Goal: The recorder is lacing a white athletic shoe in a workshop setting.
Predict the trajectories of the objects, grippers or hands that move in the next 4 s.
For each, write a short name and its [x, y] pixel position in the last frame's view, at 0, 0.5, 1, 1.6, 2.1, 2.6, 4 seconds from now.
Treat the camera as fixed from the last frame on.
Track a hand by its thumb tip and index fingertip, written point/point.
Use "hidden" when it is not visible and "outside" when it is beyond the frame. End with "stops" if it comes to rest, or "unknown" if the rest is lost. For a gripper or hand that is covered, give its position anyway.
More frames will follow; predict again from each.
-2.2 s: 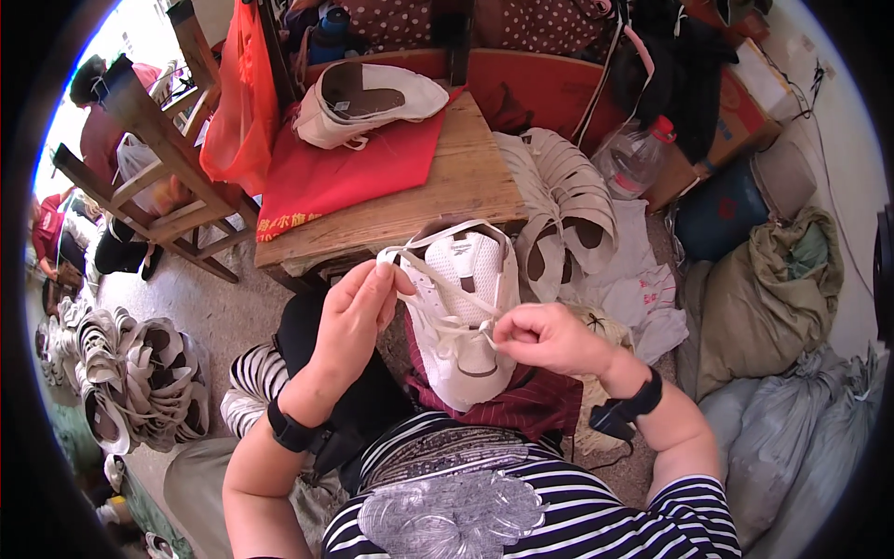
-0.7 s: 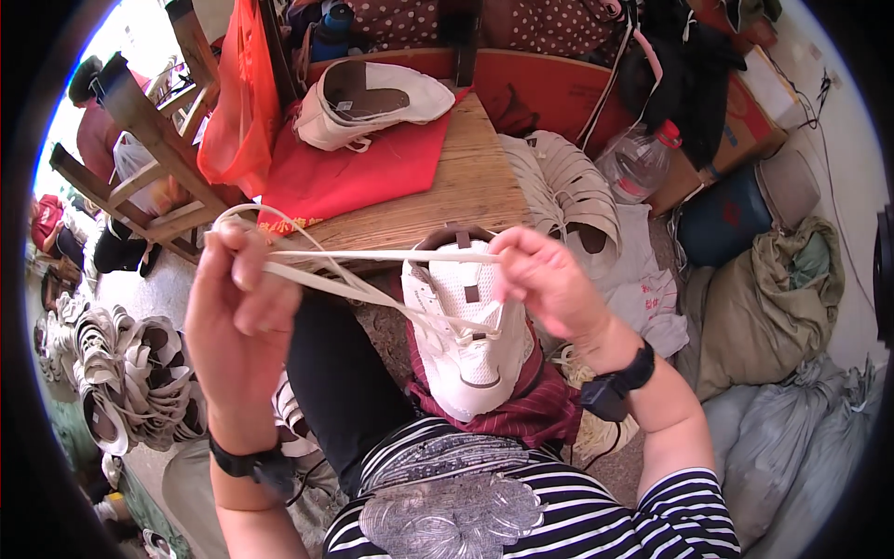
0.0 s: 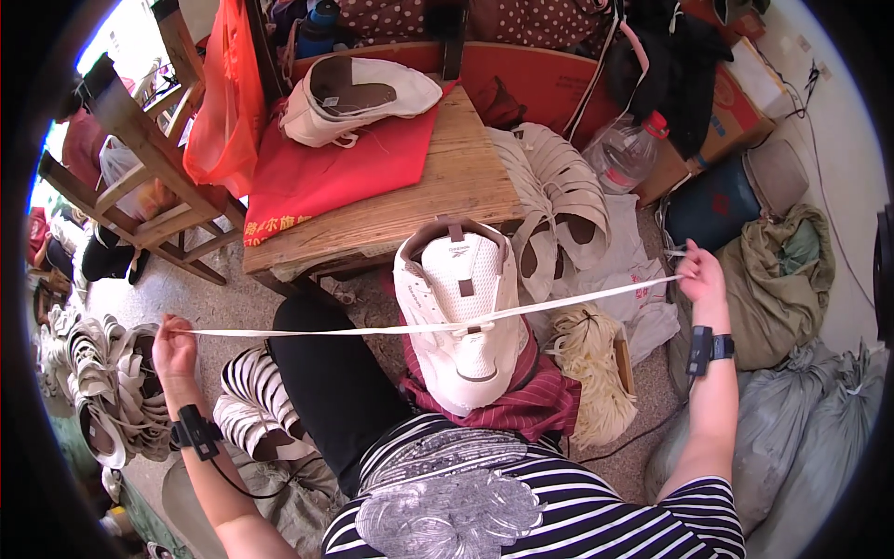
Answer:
white flat shoelace: [458, 324] [465, 318] [474, 319] [473, 319] [472, 318] [472, 316] [689, 226]
left hand: [163, 315]/[164, 310] [348, 288]/[367, 289] [437, 326]/[444, 345] [442, 324]/[428, 334] [428, 331]/[437, 307] [455, 312]/[445, 310] [440, 320]/[449, 314]
right hand: [690, 248]/[686, 237] [557, 279]/[551, 271] [507, 319]/[514, 320] [510, 315]/[510, 310] [515, 301]/[504, 287] [484, 300]/[493, 301] unknown

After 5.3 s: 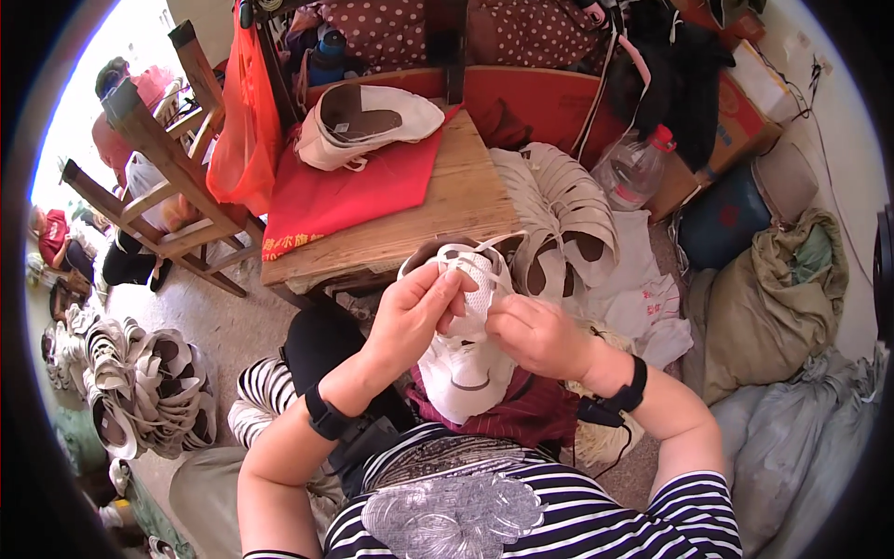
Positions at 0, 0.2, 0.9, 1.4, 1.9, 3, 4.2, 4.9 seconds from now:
white flat shoelace: [464, 268] [471, 286] [400, 283] [459, 319] [463, 326] [464, 331] [470, 327] [454, 337]
left hand: [452, 272]/[470, 289] [447, 287]/[465, 305] [283, 251]/[312, 249] [210, 289]/[219, 284] [215, 288]/[226, 278] [434, 329]/[421, 337] [458, 329]/[456, 323] [414, 314]/[429, 317]
right hand: [500, 339]/[495, 330] [497, 332]/[500, 323] [493, 265]/[481, 287] [644, 201]/[634, 203] [669, 255]/[660, 252] [507, 318]/[496, 291] [480, 301]/[491, 301] [477, 301]/[476, 292]

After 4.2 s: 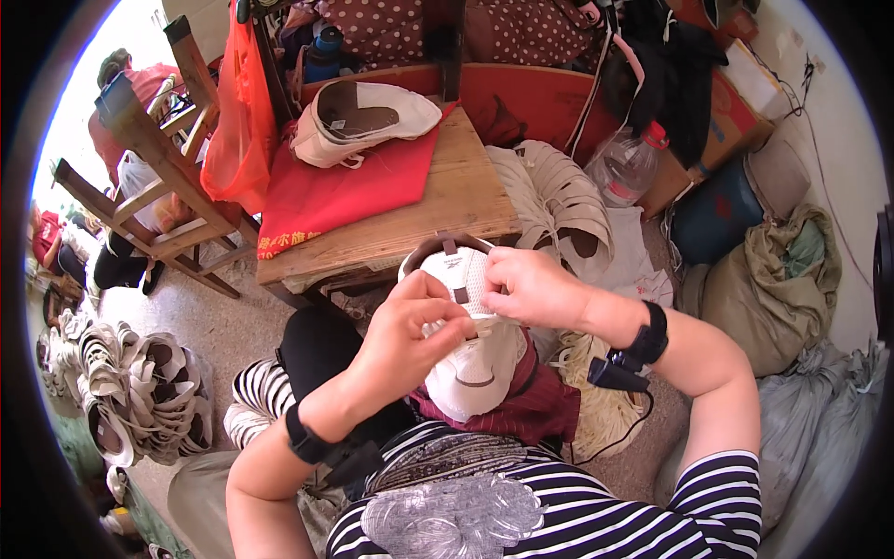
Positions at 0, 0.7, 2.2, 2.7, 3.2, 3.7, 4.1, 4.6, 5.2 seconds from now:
white athletic shoe with brown trim: [465, 333] [461, 328] [460, 332] [462, 331] [461, 333] [459, 335] [465, 371] [469, 312] [466, 331]
white flat shoelace: [472, 324] [456, 335] [447, 336] [451, 335] [450, 337] [450, 334] [442, 312] [469, 331] [472, 347]
left hand: [461, 326]/[459, 320] [415, 312]/[430, 315] [410, 315]/[423, 316] [413, 315]/[426, 315] [405, 315]/[418, 314] [412, 318]/[414, 310] [433, 315]/[427, 296] [446, 311]/[446, 307] [443, 307]/[444, 299]
right hand: [481, 298]/[492, 298] [479, 298]/[478, 289] [459, 286]/[450, 260] [473, 294]/[461, 273] [451, 281]/[444, 263] [424, 283]/[424, 274] [393, 334]/[386, 326] [434, 443]/[431, 436] [482, 303]/[480, 280]

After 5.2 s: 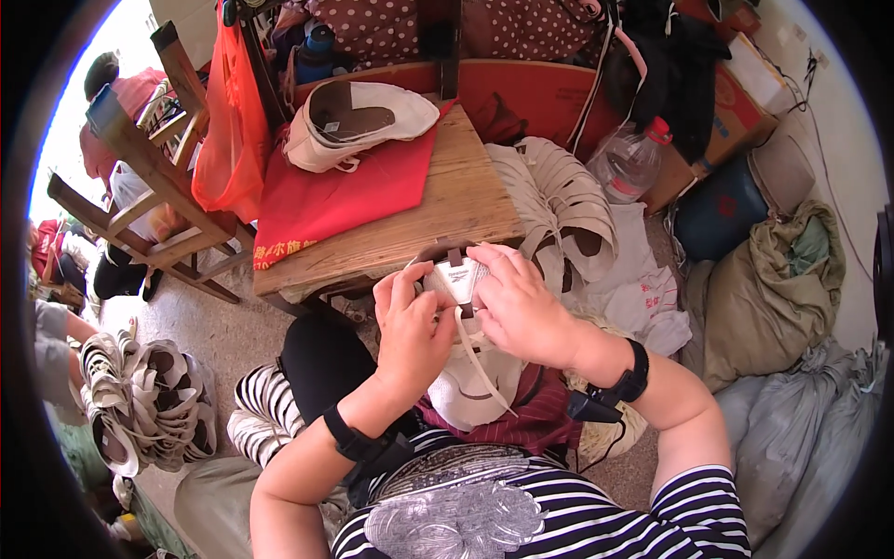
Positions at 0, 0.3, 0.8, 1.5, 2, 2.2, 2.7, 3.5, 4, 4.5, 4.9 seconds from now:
white flat shoelace: [475, 356] [475, 333] [469, 318] [457, 340] [469, 325] stops
left hand: [444, 315]/[445, 308] [448, 328]/[461, 314] [316, 333]/[326, 321] [417, 362]/[409, 350] [428, 333]/[422, 324] [432, 339]/[427, 331] [424, 326]/[412, 316] [376, 322]/[378, 319] [417, 341]/[414, 346] stops
right hand: [485, 311]/[482, 287] [516, 275]/[518, 263] [663, 217]/[666, 210] [493, 306]/[492, 288] [525, 297]/[535, 293] [541, 286]/[551, 283] [510, 343]/[515, 327] [495, 306]/[498, 289] [499, 315]/[499, 307] [501, 336]/[507, 325] [517, 316]/[508, 301]

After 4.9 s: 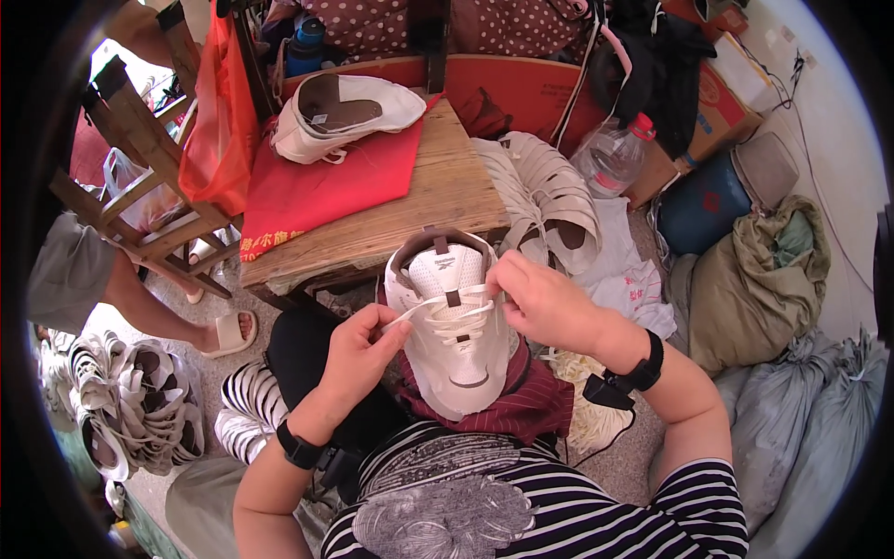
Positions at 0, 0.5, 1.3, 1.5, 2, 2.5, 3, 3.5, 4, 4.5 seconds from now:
right hand: [505, 304]/[496, 288] [501, 313]/[499, 307] [488, 325]/[489, 314] [488, 327]/[490, 315] [480, 312]/[494, 297] [475, 303]/[473, 289] [476, 314]/[482, 314] [491, 288]/[495, 301] [529, 290]/[529, 285] [621, 268]/[615, 265]

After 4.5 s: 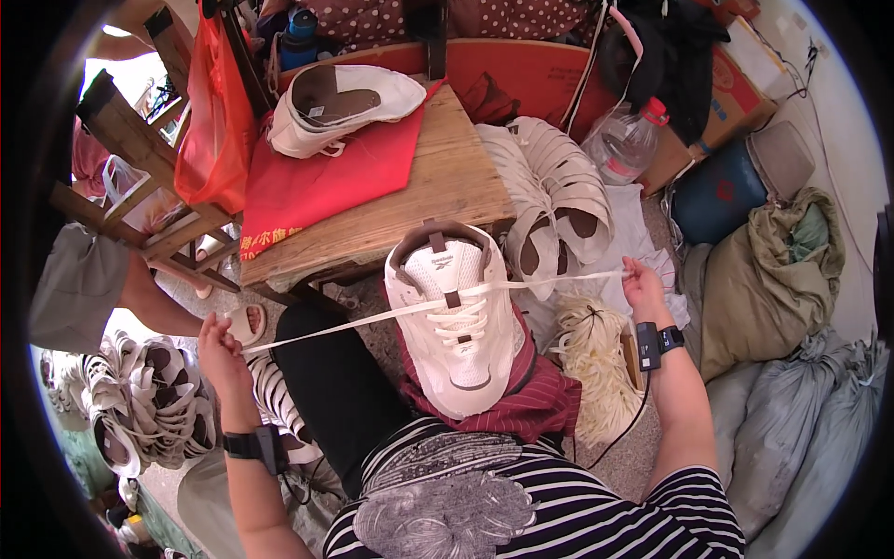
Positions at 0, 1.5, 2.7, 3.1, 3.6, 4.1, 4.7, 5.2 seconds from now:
left hand: [212, 325]/[212, 314] [414, 317]/[419, 294] [444, 274]/[441, 273] [462, 288]/[469, 273] [465, 291]/[466, 281] [424, 268]/[433, 265] [293, 269]/[295, 275] [372, 296]/[379, 288]
right hand: [627, 256]/[622, 253] [549, 278]/[541, 280] [489, 293]/[496, 291] [490, 293]/[498, 289] [483, 290]/[499, 282] [420, 296]/[404, 293] [522, 205]/[509, 206] [526, 243]/[511, 245]

